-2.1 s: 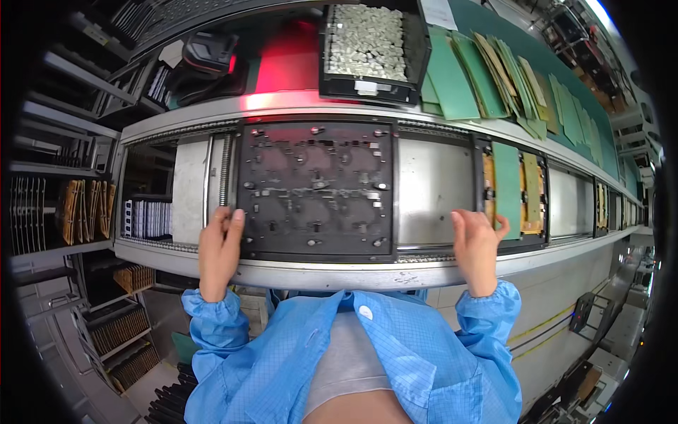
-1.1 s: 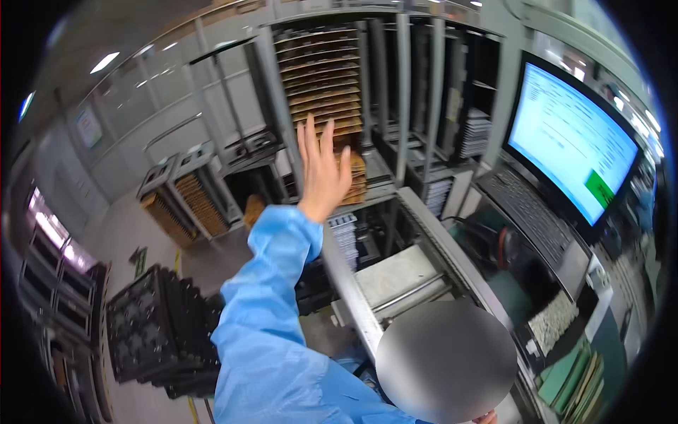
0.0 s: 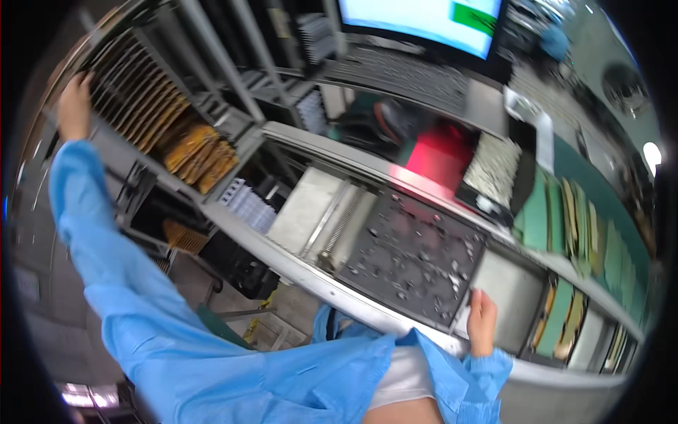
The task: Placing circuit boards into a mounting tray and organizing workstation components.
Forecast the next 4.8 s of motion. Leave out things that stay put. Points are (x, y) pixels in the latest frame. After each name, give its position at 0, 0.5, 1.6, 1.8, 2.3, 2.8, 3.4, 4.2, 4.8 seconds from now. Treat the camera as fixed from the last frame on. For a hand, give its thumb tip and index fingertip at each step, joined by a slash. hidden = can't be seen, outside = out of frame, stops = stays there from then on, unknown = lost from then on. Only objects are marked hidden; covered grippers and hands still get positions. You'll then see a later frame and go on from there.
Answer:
yellow circuit board strip: hidden hidden (440, 299) (464, 293) (438, 232) (420, 195) (464, 242) (473, 214) (543, 232)
yellow circuit board strip: hidden hidden (387, 235) (428, 238) (411, 208) (397, 186) (403, 232) (409, 208) (361, 199)
left hand: (85, 77)/(81, 72) (76, 92)/(78, 78) (320, 283)/(338, 269) (366, 264)/(382, 251) (311, 203)/(308, 186) (314, 207)/(314, 189) (410, 233)/(402, 201) (441, 221)/(417, 193) (391, 206)/(366, 182)
right hand: (478, 291)/(471, 303) (479, 294)/(471, 301) (536, 284)/(491, 257) (519, 258)/(496, 249) (479, 187)/(465, 190) (451, 147)/(442, 156) (460, 257)/(471, 212) (456, 233)/(472, 212) (514, 245)/(526, 226)

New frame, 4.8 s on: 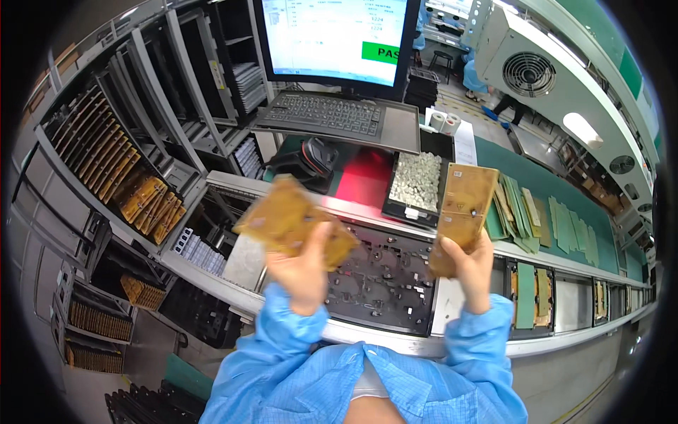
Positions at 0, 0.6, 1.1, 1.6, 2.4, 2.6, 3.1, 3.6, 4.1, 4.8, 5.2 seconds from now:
yellow circuit board strip: (462, 217) (404, 239) (347, 244) (349, 248) (356, 248) (363, 251) stops
yellow circuit board strip: (295, 225) (216, 276) (206, 285) (230, 275) (238, 267) (246, 272) (351, 263) (345, 285) (354, 287) (362, 288) (362, 288)
left hand: (321, 226)/(296, 209) (219, 264)/(195, 254) (208, 274)/(184, 267) (233, 267)/(205, 259) (243, 258)/(216, 246) (253, 263)/(233, 248) (243, 252)/(236, 240) (244, 267)/(242, 255) (339, 316)/(339, 281) (361, 284)/(367, 263) (362, 284)/(367, 264)
right hand: (445, 239)/(453, 220) (419, 244)/(424, 239) (361, 242)/(362, 228) (356, 252)/(357, 236) (362, 278)/(363, 254) (368, 276)/(368, 260) (391, 269)/(379, 253) (382, 290)/(368, 272) (400, 316)/(391, 303) (401, 283)/(407, 275) (405, 274)/(415, 277)

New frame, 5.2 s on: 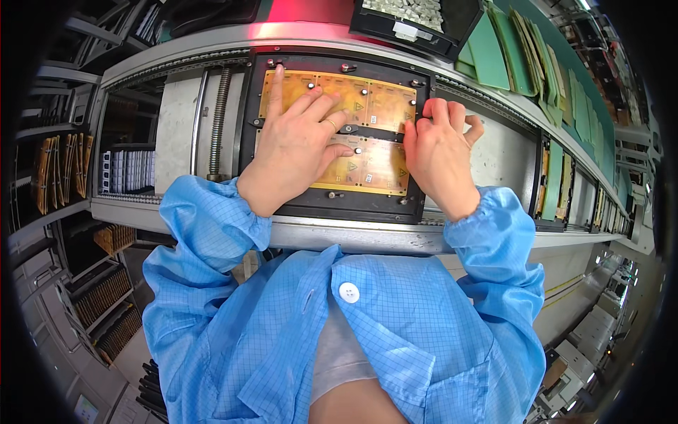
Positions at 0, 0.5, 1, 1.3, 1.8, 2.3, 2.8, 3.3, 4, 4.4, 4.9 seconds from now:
left hand: (343, 150)/(346, 117) (332, 152)/(340, 110) (342, 183)/(338, 153) (348, 200)/(340, 190) (353, 191)/(350, 181) (265, 190)/(266, 175) (266, 181)/(271, 177) (286, 148)/(286, 122) (299, 111)/(274, 117) (299, 69)/(306, 64) (284, 72)/(297, 68)
right hand: (409, 128)/(424, 134) (343, 138)/(355, 126) (412, 172)/(418, 162) (426, 202)/(426, 194) (423, 191)/(416, 181) (441, 86)/(450, 84) (440, 88)/(464, 96) (459, 141)/(463, 134) (368, 181)/(354, 129) (362, 179)/(352, 129) (381, 95)/(373, 85)

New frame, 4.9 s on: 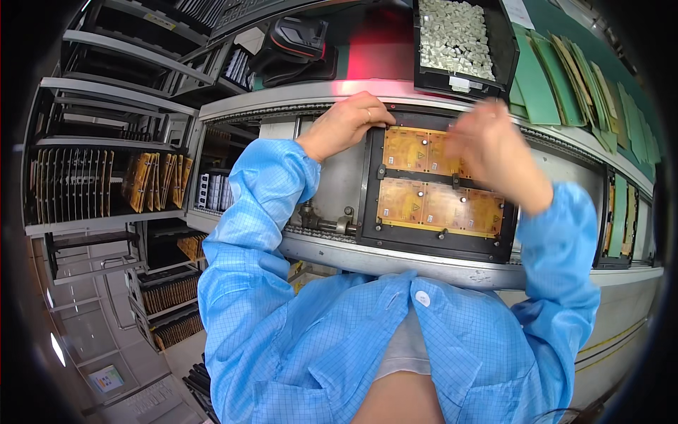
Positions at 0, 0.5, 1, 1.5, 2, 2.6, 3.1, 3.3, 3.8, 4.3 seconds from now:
left hand: (379, 123)/(389, 121) (320, 129)/(324, 120) (338, 140)/(344, 136) (342, 146)/(347, 143) (344, 145)/(348, 143) (344, 147)/(348, 145) (341, 149)/(345, 147) (341, 149)/(345, 148) (338, 151)/(342, 149) (413, 156)/(415, 142)
right hand: (462, 149)/(455, 139) (445, 62)/(449, 52) (448, 66)/(450, 57) (442, 104)/(439, 100) (454, 57)/(455, 46) (446, 57)/(440, 49) (442, 48)/(444, 46) (437, 48)/(438, 48) (438, 59)/(435, 58) (514, 173)/(513, 169)

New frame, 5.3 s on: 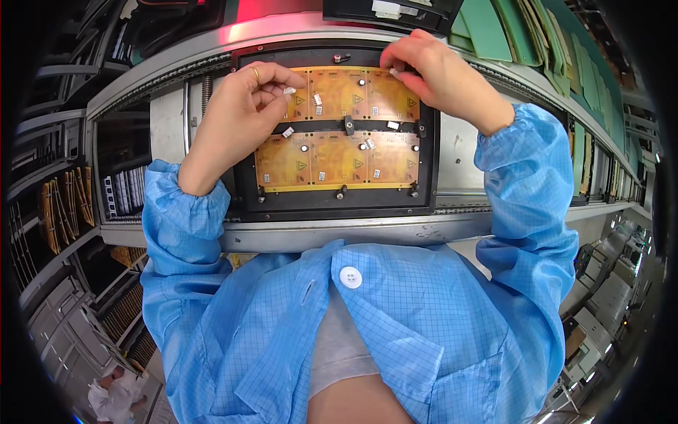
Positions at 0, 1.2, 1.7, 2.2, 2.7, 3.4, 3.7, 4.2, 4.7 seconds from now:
small white connector: (289, 91) (334, 70) (334, 73) stops
small white connector: (318, 100) (318, 100) (318, 100) (320, 101) (334, 132) (337, 138) (339, 138) (335, 143) (335, 143)
small white connector: (393, 125) (393, 125) (414, 109) (411, 127) (400, 133) (403, 133) (401, 134) (395, 136) hidden
left hand: (283, 98)/(300, 83) (330, 73)/(331, 64) (327, 75)/(339, 67) (323, 101)/(318, 87) (326, 136)/(336, 126) (333, 140)/(337, 132) (331, 143)/(337, 134) (307, 133)/(323, 123) (298, 138)/(300, 124)
right hand: (402, 71)/(394, 66) (408, 112)/(405, 94) (417, 117)/(420, 108) (417, 129)/(411, 121) (412, 132)/(400, 124) (412, 132)/(404, 120) (411, 135)/(402, 127) (407, 134)/(400, 122) (374, 143)/(369, 126)

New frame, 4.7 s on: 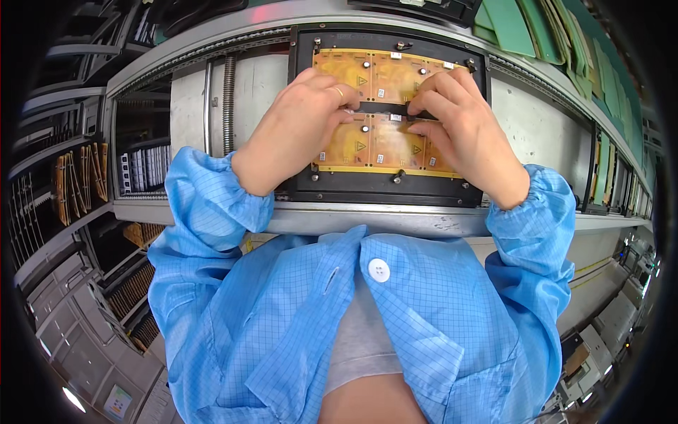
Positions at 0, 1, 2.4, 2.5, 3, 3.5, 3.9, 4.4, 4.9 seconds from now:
green rectangular plate: hidden hidden hidden hidden (494, 10) outside (459, 33) (377, 104) (384, 106)
small white connector: (350, 111) (341, 52) (352, 54) (348, 57) (348, 57) (348, 57) (348, 57) hidden hidden
small white connector: (415, 120) (450, 118) (347, 116) (347, 116) (352, 117) (352, 117) (352, 117) hidden hidden
left hand: (348, 116)/(352, 103) (333, 52)/(339, 42) (350, 54)/(363, 39) (342, 44)/(359, 32) (263, 86)/(282, 68) (283, 128)/(310, 109) (290, 141)/(327, 113) (267, 123)/(290, 90) (270, 117)/(293, 91)
right hand: (425, 127)/(423, 109) (450, 129)/(438, 116) (361, 115)/(352, 106) (359, 114)/(353, 105) (416, 81)/(406, 68) (438, 20)/(479, 8) (451, 92)/(486, 75) (376, 156)/(407, 133) (385, 159)/(411, 136)

